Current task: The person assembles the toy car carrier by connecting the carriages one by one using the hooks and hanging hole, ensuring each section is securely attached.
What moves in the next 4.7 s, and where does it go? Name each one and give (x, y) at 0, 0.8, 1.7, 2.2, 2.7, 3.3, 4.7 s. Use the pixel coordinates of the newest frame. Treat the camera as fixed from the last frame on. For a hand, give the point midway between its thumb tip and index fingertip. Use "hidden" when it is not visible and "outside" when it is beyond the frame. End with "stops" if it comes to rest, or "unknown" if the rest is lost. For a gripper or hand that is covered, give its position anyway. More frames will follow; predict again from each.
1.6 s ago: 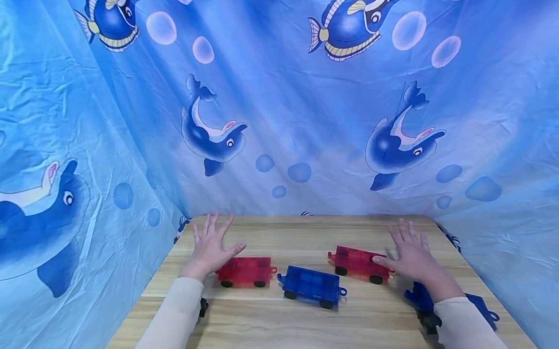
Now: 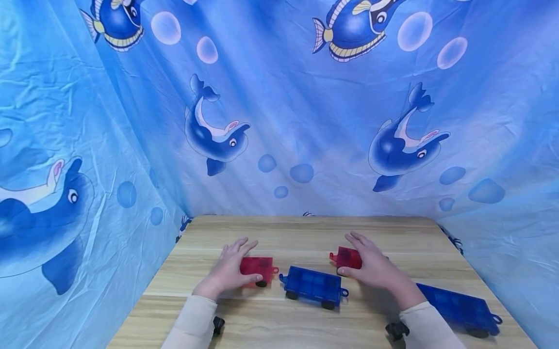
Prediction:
blue toy carriage: (313, 286) (313, 286) (311, 286) (311, 287) (310, 286) (302, 282) (296, 280)
left hand: (253, 261) (255, 270) (252, 273) (251, 274) (248, 271) (244, 265) (244, 272)
right hand: (338, 255) (308, 276) (306, 288) (306, 288) (304, 287) (296, 283) (291, 280)

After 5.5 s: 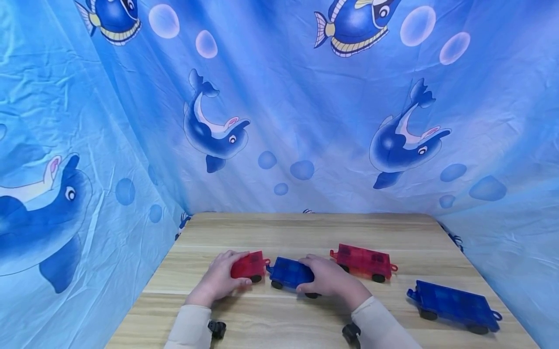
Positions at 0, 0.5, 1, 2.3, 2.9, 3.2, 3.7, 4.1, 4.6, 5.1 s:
red toy carriage: (239, 269) (239, 271) (238, 273) (231, 271) (226, 271) (222, 271) (218, 269) stops
blue toy carriage: (298, 276) (299, 277) (299, 277) (289, 276) (285, 277) (280, 276) (276, 274) stops
left hand: (244, 269) (244, 271) (244, 274) (234, 272) (229, 272) (225, 272) (220, 270) (219, 270) (227, 262) (251, 263)
right hand: (292, 278) (293, 278) (292, 279) (311, 268) (346, 262) (359, 261) (365, 265) (365, 268) (363, 271) (361, 271)

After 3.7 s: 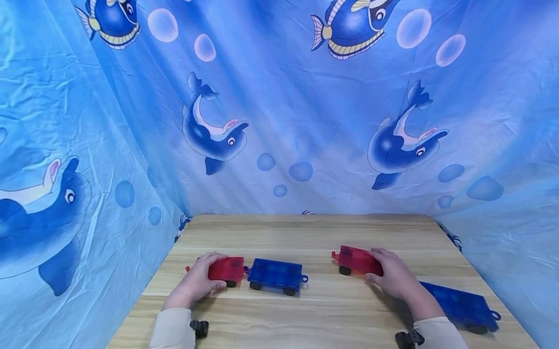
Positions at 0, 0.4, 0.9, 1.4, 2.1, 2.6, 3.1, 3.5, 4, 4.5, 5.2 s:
red toy carriage: (364, 264) (363, 265) (362, 268) (359, 269) (356, 271) (352, 273) (351, 272) (352, 273) (349, 274) (344, 277) (336, 284)
left hand: (220, 271) (219, 272) (226, 263) (250, 264) (280, 269) (290, 278) (290, 280) (289, 277) (287, 273) stops
right hand: (364, 266) (364, 269) (362, 271) (360, 272) (357, 274) (352, 276) (351, 276) (351, 276) (349, 276) (343, 280) (336, 287)

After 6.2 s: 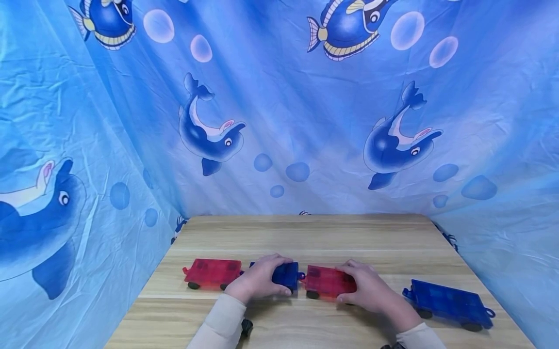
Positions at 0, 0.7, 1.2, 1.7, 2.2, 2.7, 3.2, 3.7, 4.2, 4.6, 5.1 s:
red toy carriage: (213, 274) (211, 274) (206, 274) (200, 274) (197, 273) (194, 273) (190, 273) stops
blue toy carriage: (272, 275) (268, 278) (264, 277) (258, 276) (253, 274) (251, 274) (246, 273) stops
red toy carriage: (333, 283) (332, 283) (328, 284) (320, 282) (315, 280) (312, 279) (307, 278) stops
blue toy carriage: (447, 304) (447, 304) (447, 304) (447, 304) (447, 305) (437, 299) (416, 295) (404, 294) (397, 291) (391, 289) (384, 289)
left hand: (288, 278) (286, 281) (281, 280) (274, 278) (269, 275) (266, 274) (262, 273) (266, 270) (286, 272) (300, 277) (312, 282)
right hand: (332, 286) (331, 286) (340, 281) (385, 272) (416, 291) (406, 293) (387, 289) (374, 289) (368, 285) (362, 285) (357, 287)

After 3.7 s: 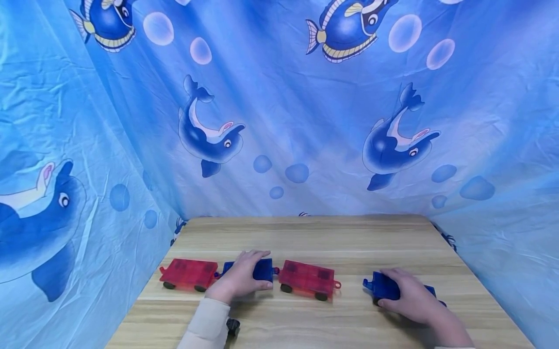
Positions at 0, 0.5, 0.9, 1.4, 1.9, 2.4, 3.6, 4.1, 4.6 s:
blue toy carriage: (404, 294) (396, 291) (390, 289) (384, 290) (381, 290) (379, 291) (373, 294) stops
left hand: (266, 271) (286, 273) (300, 277) (312, 283) stops
right hand: (374, 289) (368, 286) (362, 285) (357, 288) (354, 289) (352, 289) (345, 292) stops

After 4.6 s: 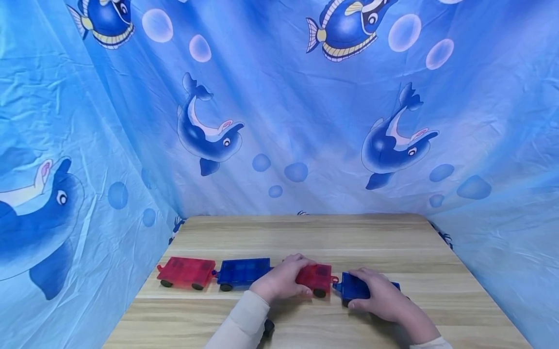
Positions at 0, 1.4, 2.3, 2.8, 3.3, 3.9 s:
red toy carriage: (187, 272) (187, 272) (195, 274) (205, 274) (207, 278) (208, 278)
blue toy carriage: (245, 273) (245, 273) (253, 276) (265, 277) (269, 278) (270, 278)
red toy carriage: (305, 277) (304, 280) (315, 280) (326, 280) (332, 280) (334, 280)
blue toy carriage: (371, 291) (371, 290) (382, 286) (393, 284) (398, 284) hidden
left hand: (311, 282) (309, 284) (286, 277) (257, 275) stops
right hand: (344, 290) (344, 288) (357, 286) (369, 283) (375, 284) unknown

